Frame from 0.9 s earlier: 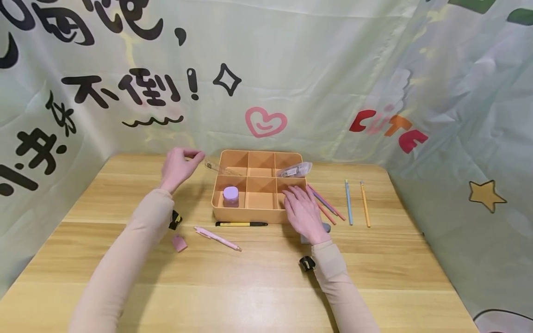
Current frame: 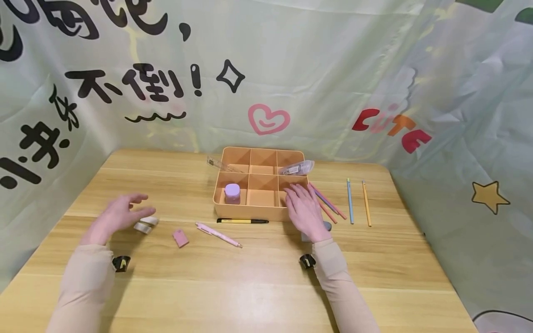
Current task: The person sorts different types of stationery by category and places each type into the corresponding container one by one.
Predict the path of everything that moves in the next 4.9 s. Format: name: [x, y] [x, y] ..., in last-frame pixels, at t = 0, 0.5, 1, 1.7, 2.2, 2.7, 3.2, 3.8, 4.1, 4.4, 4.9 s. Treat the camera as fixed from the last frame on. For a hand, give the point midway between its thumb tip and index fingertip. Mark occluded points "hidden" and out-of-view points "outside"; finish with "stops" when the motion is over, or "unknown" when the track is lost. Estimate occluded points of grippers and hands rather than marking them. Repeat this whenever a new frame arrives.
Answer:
small white eraser: [150, 220] [150, 219] [165, 215] [185, 209] [184, 204] [185, 196] [207, 190] [245, 194] [255, 194] [258, 195] hidden
small white eraser: [143, 228] [151, 220] [159, 213] [180, 207] [180, 217] stops
left hand: [153, 203] [156, 220] [171, 217] [192, 213] [192, 205] [191, 194] [212, 189] [252, 195] [261, 195] [265, 197] [268, 198]

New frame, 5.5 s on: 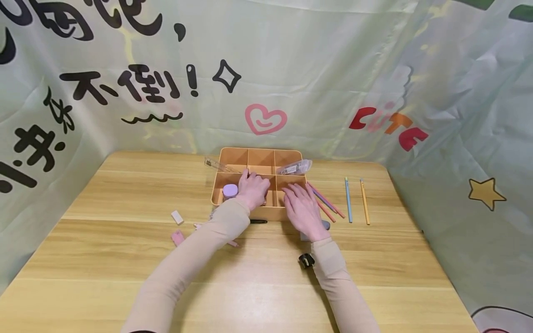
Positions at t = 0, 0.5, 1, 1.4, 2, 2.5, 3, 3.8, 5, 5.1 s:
small white eraser: [177, 217] [177, 217] [177, 217] [177, 217] [176, 216] [177, 217] [177, 217] [178, 216] [185, 187] [187, 186]
left hand: [267, 196] [272, 193] [213, 189] [185, 207] [186, 219] [186, 221] [186, 220] [186, 218] [191, 188] [193, 187]

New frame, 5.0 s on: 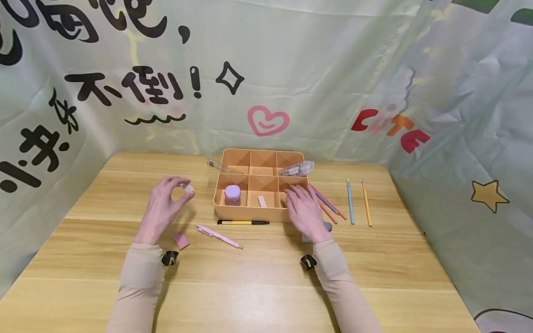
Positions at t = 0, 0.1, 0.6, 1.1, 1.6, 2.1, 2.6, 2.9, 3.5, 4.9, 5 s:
small white eraser: [188, 189] [191, 188] [213, 188] [232, 186] [250, 188] [264, 191] [267, 194] [269, 196] [272, 198] [268, 199] [268, 199]
left hand: [194, 189] [195, 188] [218, 187] [239, 186] [259, 189] [273, 193] [276, 196] [275, 198] [276, 197] [189, 237] [188, 237]

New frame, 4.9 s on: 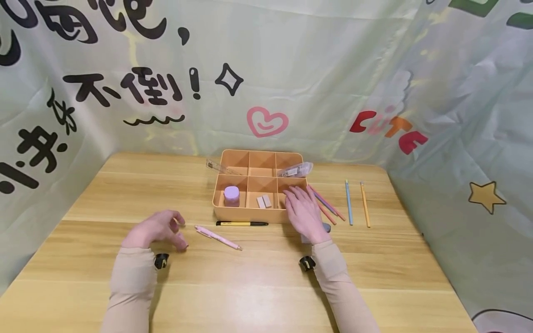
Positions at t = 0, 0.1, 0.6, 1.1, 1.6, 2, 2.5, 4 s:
pink eraser: [181, 240] [181, 240] [181, 241] [182, 241] [182, 241] [182, 241] [182, 241] [200, 219]
left hand: [187, 238] [187, 239] [186, 243] [188, 243] [185, 244] [184, 244] [184, 244] [204, 222]

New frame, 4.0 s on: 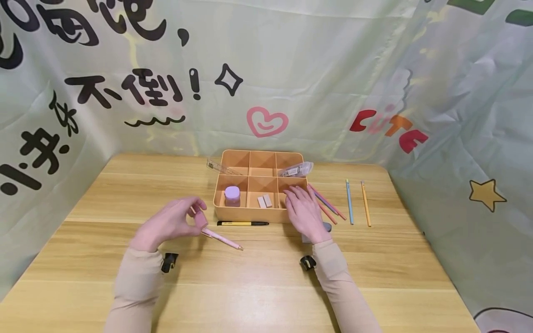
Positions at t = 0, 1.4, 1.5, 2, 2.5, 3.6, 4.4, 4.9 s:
pink eraser: [201, 219] [256, 196] [259, 197] hidden hidden [253, 203] stops
left hand: [205, 222] [263, 197] [265, 197] [265, 202] [269, 201] [255, 184] [226, 186] unknown

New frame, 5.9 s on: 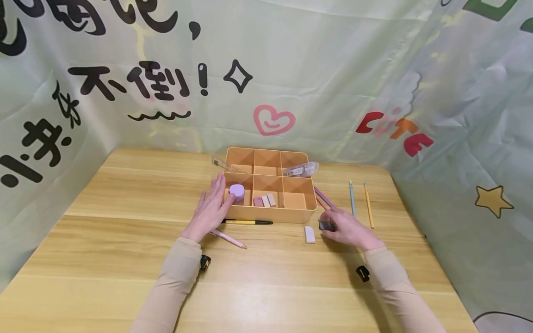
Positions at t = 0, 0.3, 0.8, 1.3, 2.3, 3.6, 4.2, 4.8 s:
dark gray eraser: [326, 226] [327, 226] [328, 223] [315, 186] [266, 186] [262, 197] [267, 195] [267, 195]
right hand: [327, 229] [328, 228] [329, 225] [316, 189] [266, 190] [269, 197] [272, 192] [304, 194]

